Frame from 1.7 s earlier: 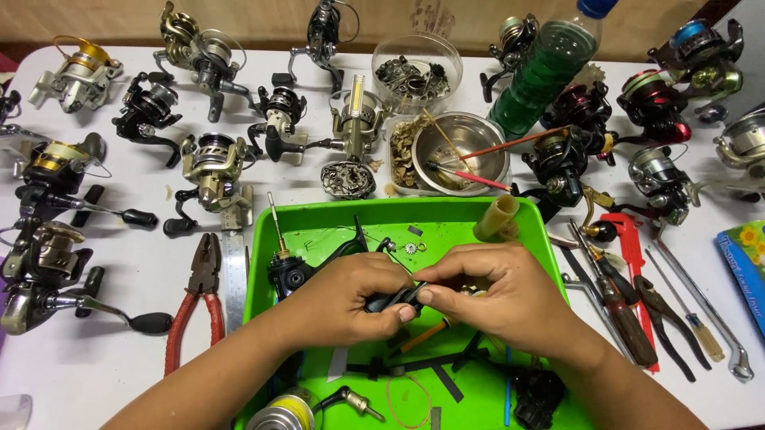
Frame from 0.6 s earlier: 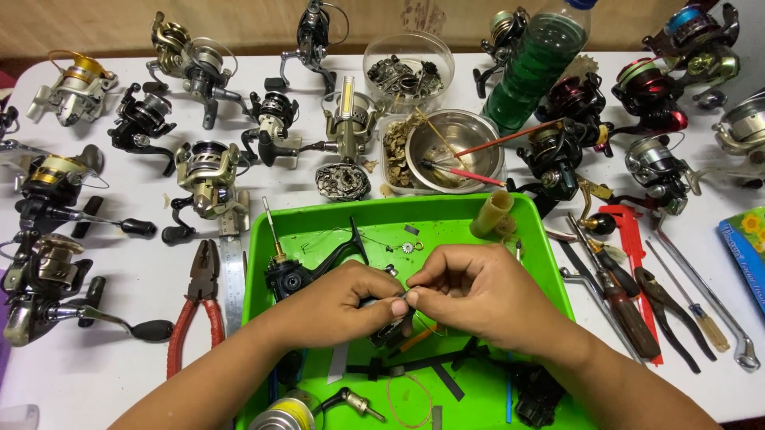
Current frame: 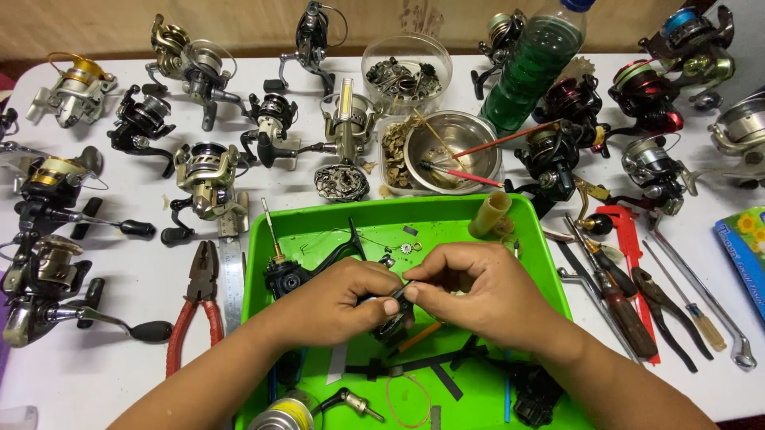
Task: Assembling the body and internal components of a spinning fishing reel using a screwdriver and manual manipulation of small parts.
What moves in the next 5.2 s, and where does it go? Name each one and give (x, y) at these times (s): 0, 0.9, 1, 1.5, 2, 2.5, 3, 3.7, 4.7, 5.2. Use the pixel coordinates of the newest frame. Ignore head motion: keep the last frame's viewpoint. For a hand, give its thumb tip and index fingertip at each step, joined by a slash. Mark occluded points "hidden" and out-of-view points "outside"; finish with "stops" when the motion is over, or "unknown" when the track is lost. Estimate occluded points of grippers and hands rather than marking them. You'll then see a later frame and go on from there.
black reel rotor with wire bail: (392, 317) (323, 256) (323, 256) (326, 257) (356, 271) (371, 294) (364, 292) (373, 294) (363, 288) (365, 285)
tiny metal screw: hidden hidden hidden hidden (440, 238) (427, 240) (422, 240) (418, 249) (418, 241) (426, 242)
left hand: (402, 305)/(402, 324) (290, 235)/(343, 250) (298, 234)/(349, 250) (308, 235)/(357, 250) (347, 255)/(388, 270) (381, 298)/(414, 233) (375, 292)/(417, 237) (387, 299)/(415, 254) (367, 287)/(416, 246) (369, 286)/(415, 245)
right hand: (407, 293)/(406, 285) (398, 256)/(400, 252) (395, 250)/(397, 248) (391, 249)/(399, 244) (448, 242)/(439, 226) (432, 252)/(427, 238) (429, 249)/(427, 237) (424, 259)/(421, 248) (425, 254)/(424, 241) (428, 250)/(427, 238)

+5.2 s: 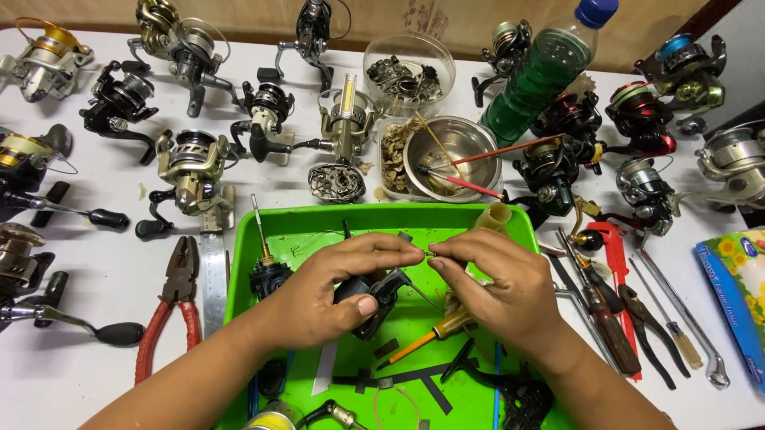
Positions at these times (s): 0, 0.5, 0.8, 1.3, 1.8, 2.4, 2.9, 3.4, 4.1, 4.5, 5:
tiny metal screw: (430, 253) (439, 247) (448, 252) (401, 288) (394, 291) (393, 295) (396, 295) (390, 290) (384, 274) stops
left hand: (375, 301)/(421, 257) (375, 291)/(417, 247) (386, 290)/(415, 251) (387, 295)/(374, 311) (389, 298)/(372, 316) (389, 299)/(363, 316) (395, 299)/(368, 317) (389, 290)/(397, 312) (382, 276)/(392, 298) (384, 275)/(396, 296) (384, 279)/(382, 301)
right hand: (432, 263)/(432, 250) (441, 254)/(440, 245) (445, 261)/(448, 246) (408, 305)/(402, 288) (407, 304)/(400, 293) (403, 310)/(398, 296) (401, 312)/(399, 299) (514, 281)/(530, 301) (531, 335)/(555, 347) (505, 331)/(495, 314) (470, 340)/(468, 320)

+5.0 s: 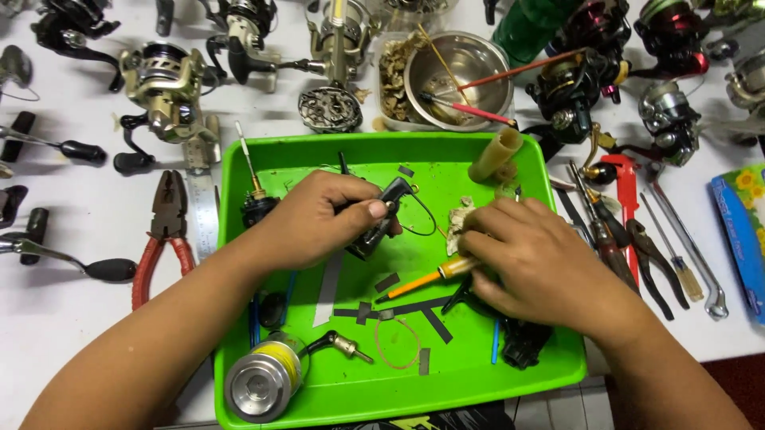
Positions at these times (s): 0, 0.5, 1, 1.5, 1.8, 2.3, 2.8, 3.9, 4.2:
yellow and white screwdriver: (452, 269) (691, 186) (587, 116) (531, 139) hidden (535, 174) (535, 177) (512, 181) (515, 176)
left hand: (386, 207)/(383, 232) (382, 200)/(370, 232) (385, 200)/(398, 228) (385, 200)/(397, 230) (384, 199)/(393, 230) (384, 200)/(397, 228) (385, 200)/(396, 227) (380, 192)/(385, 226) (381, 193)/(387, 228)
right hand: (474, 272)/(472, 253) (727, 192)/(690, 135) (608, 159)/outside (570, 187)/(705, 70) (542, 238)/(713, 160) (562, 219)/(736, 119) (663, 159)/(555, 144) (595, 234)/(696, 166) (548, 214)/(670, 144)

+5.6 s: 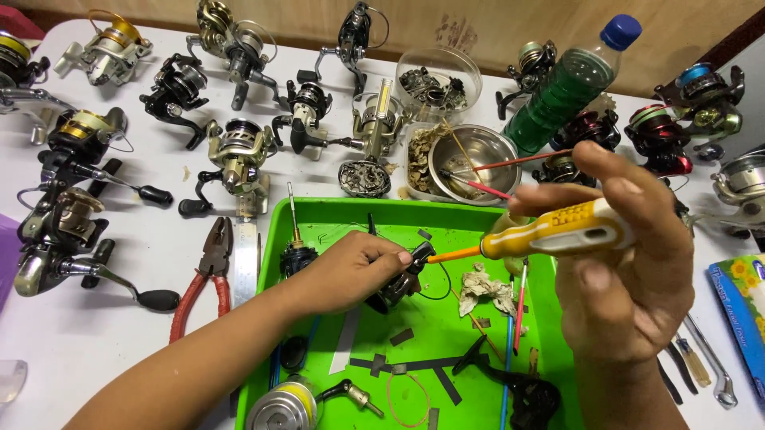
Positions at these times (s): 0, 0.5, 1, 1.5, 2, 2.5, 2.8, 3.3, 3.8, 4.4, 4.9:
yellow and white screwdriver: (538, 235) (530, 235) (529, 249) (535, 256) (531, 233) (527, 250) (529, 250) (533, 260) (528, 257) (522, 252) (519, 267)
left hand: (411, 256)/(402, 291) (410, 255)/(409, 288) (408, 253)/(405, 288) (408, 254)/(381, 279) (410, 255)/(376, 278) (409, 255)/(376, 277) (408, 254)/(374, 276) (408, 251)/(377, 276) (408, 252)/(378, 280) (408, 252)/(375, 277) (405, 251)/(380, 281)
right hand: (588, 263)/(620, 191) (562, 256)/(605, 214) (544, 279)/(595, 245) (530, 283)/(598, 245) (573, 275)/(595, 214) (543, 279)/(610, 226) (580, 278)/(616, 214) (528, 275)/(594, 253) (543, 290)/(585, 236) (548, 278)/(575, 230) (509, 288)/(552, 249)

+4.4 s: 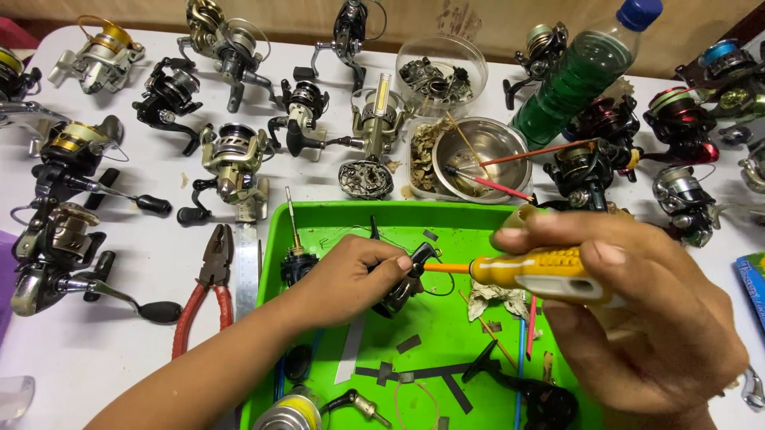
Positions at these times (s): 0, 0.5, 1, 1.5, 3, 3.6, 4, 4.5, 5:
black reel rotor with wire bail: (399, 288) (397, 287) (397, 287) (397, 284) (402, 282) (403, 281) (391, 262) (383, 241) (388, 253)
yellow and white screwdriver: (532, 271) (531, 287) (538, 288) (534, 297) (552, 306) outside (675, 299) (603, 309) (608, 322)
left hand: (411, 259)/(377, 286) (408, 258)/(383, 291) (409, 259)/(374, 287) (407, 261)/(389, 292) (411, 266)/(391, 293) (429, 299)/(427, 286) (416, 302)/(405, 253) (386, 251)/(386, 194) (384, 258)/(396, 206)
right hand: (562, 298)/(593, 250) (518, 307)/(567, 270) (530, 316)/(574, 251) (503, 326)/(568, 276) (507, 316)/(587, 282) outside (641, 296)/(672, 255) (586, 317)/(601, 276) (471, 327)/(469, 260)

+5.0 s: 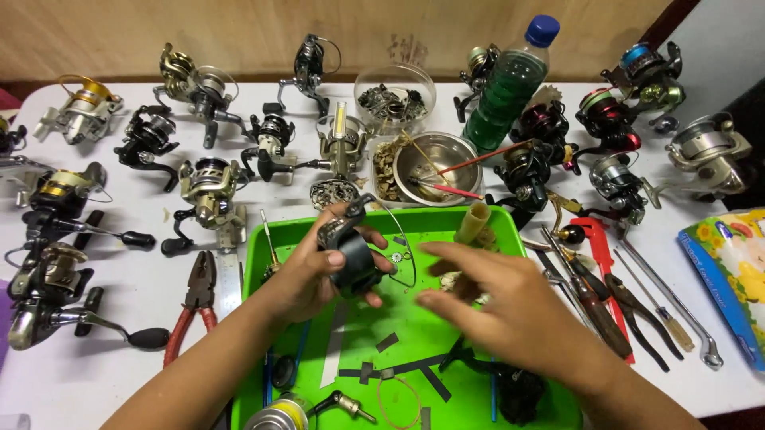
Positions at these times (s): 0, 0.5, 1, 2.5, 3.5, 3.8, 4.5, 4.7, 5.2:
black reel rotor with wire bail: (350, 254) (361, 231) (354, 249) (320, 248) (335, 266) (338, 270) (311, 255) (316, 261) (308, 255)
yellow and white screwdriver: (552, 296) (549, 307) (545, 323) hidden hidden hidden hidden hidden hidden
crumpled stained tissue: (455, 283) (455, 283) (455, 283) (455, 283) (455, 291) (430, 249) (429, 238) (397, 259) (401, 245)
left hand: (344, 257)/(356, 214) (363, 240)/(360, 191) (324, 220)/(363, 217) (287, 204)/(343, 226) (321, 217)/(366, 250) (324, 219)/(371, 251) (294, 198)/(337, 243) (301, 203)/(343, 245) (292, 198)/(333, 241)
right hand: (422, 308)/(418, 252) (394, 274)/(394, 264) (334, 318)/(351, 310) (429, 225)/(426, 214) (457, 292)/(451, 277) (439, 263)/(438, 247) (437, 236)/(427, 224) (403, 253)/(392, 245) (416, 240)/(407, 229)

